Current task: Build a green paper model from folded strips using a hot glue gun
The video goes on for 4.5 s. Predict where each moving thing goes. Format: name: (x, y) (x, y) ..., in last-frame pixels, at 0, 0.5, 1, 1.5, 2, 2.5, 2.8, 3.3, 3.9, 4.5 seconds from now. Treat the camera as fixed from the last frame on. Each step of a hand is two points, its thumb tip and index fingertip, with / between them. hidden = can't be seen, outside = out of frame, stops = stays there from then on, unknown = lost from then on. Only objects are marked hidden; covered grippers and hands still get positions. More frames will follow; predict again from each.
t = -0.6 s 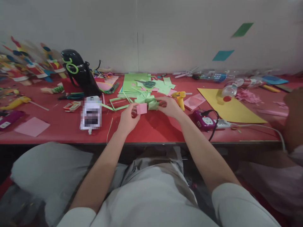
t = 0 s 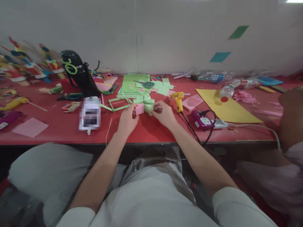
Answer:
green accordion-folded paper rosette: (149, 107) (146, 106) (145, 105) (144, 105) (143, 103) stops
right hand: (150, 112)/(154, 108) (146, 110)/(148, 110) (144, 112)/(144, 110) (143, 112)/(144, 110) (143, 113)/(142, 111) (144, 112)/(142, 110) (144, 111)/(141, 110) (144, 112)/(142, 111) (144, 118)/(141, 115) (144, 117)/(139, 113)

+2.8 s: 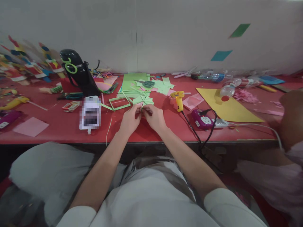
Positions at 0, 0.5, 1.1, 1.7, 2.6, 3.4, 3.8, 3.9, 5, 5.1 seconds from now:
small pink paper piece: hidden hidden (138, 106) (139, 104) (140, 97) (144, 101) (148, 96) (152, 93) (151, 102) (152, 102)
left hand: (140, 115)/(143, 107) (139, 115)/(141, 110) (138, 116)/(140, 108) (138, 114)/(139, 108) (137, 106)/(137, 102) (140, 108)/(142, 110) (143, 110)/(137, 96) (141, 110)/(131, 95) (136, 112)/(133, 105) (136, 112)/(132, 105)
right hand: (144, 111)/(142, 109) (144, 111)/(142, 110) (144, 118)/(141, 114) (145, 117)/(139, 112) (146, 104)/(141, 102) (147, 108)/(144, 109) (151, 100)/(149, 101) (153, 99)/(153, 100) (155, 107)/(152, 108) (155, 107)/(152, 108)

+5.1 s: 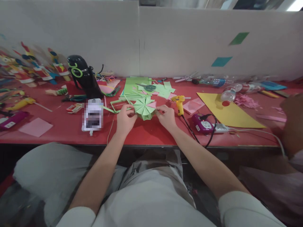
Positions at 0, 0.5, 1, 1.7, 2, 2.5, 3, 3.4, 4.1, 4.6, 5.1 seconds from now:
small pink paper piece: (152, 105) (151, 104) (150, 105) (153, 103) (152, 105) (151, 105) (151, 105) (152, 105) (154, 105) (151, 107) (145, 108)
left hand: (137, 115)/(134, 109) (135, 114)/(132, 110) (136, 115)/(134, 113) (140, 115)/(139, 114) stops
right hand: (156, 111)/(152, 112) (154, 111)/(152, 109) (155, 111)/(153, 108) (157, 111)/(155, 109) (155, 111)/(155, 108) (155, 111)/(154, 110) (155, 112)/(154, 110) (154, 110)/(154, 110) (154, 110)/(154, 111) (151, 111)/(153, 118) (162, 94)/(162, 98)

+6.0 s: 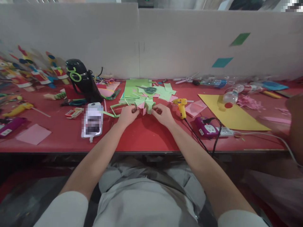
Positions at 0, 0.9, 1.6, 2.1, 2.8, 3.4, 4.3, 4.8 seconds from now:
yellow hot glue gun: (181, 105) (181, 105) (178, 104) (165, 112) (160, 115) (160, 115) (159, 116) (182, 105)
left hand: (139, 110)/(135, 115) (144, 114)/(141, 119) (142, 115)/(141, 118) (142, 114)/(141, 118) (142, 114)/(142, 117) (143, 113)/(141, 116) stops
right hand: (152, 110)/(152, 111) (174, 113)/(176, 114) (172, 108)/(174, 110) (161, 117)/(160, 116) (156, 120)/(157, 119) (157, 120)/(155, 118) (157, 121)/(155, 120) (176, 110)/(180, 112)

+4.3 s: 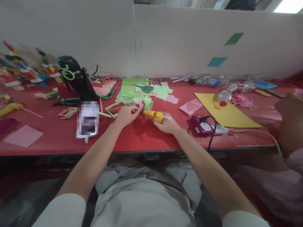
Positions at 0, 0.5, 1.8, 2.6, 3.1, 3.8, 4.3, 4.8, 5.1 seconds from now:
yellow hot glue gun: (155, 115) (178, 104) (174, 105) stops
small pink paper piece: (139, 105) (139, 105) (140, 106) (140, 106) (140, 106) (141, 105) (143, 106) (149, 107) (148, 108)
left hand: (140, 110)/(139, 114) (138, 111)/(138, 114) (140, 113)/(139, 116) (141, 114)/(140, 117) (142, 114)/(139, 117) (141, 114)/(140, 117) (141, 116)/(142, 117) (135, 108)/(134, 104) (138, 111)/(135, 112)
right hand: (154, 120)/(152, 119) (173, 109)/(177, 110) (148, 113)/(148, 115) (145, 115)/(144, 115) (146, 116)/(143, 115) (145, 112)/(144, 115) (147, 111)/(148, 115) (153, 110)/(152, 112) (153, 110)/(151, 113)

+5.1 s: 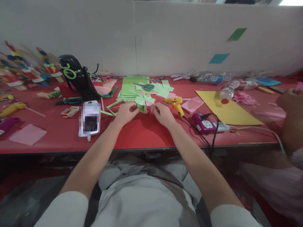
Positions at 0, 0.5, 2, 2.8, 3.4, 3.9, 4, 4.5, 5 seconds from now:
left hand: (140, 109)/(137, 110) (141, 111)/(138, 114) (140, 111)/(138, 113) (139, 110)/(136, 112) (139, 110)/(136, 113) (140, 111)/(138, 113) (140, 111)/(138, 113) (139, 110)/(136, 112) (134, 106)/(134, 110)
right hand: (154, 108)/(153, 111) (153, 109)/(152, 113) (150, 111)/(154, 114) (149, 110)/(153, 114) (149, 110)/(153, 114) (153, 109)/(158, 114) (154, 109)/(158, 114) (150, 109)/(156, 114) (156, 107)/(161, 111)

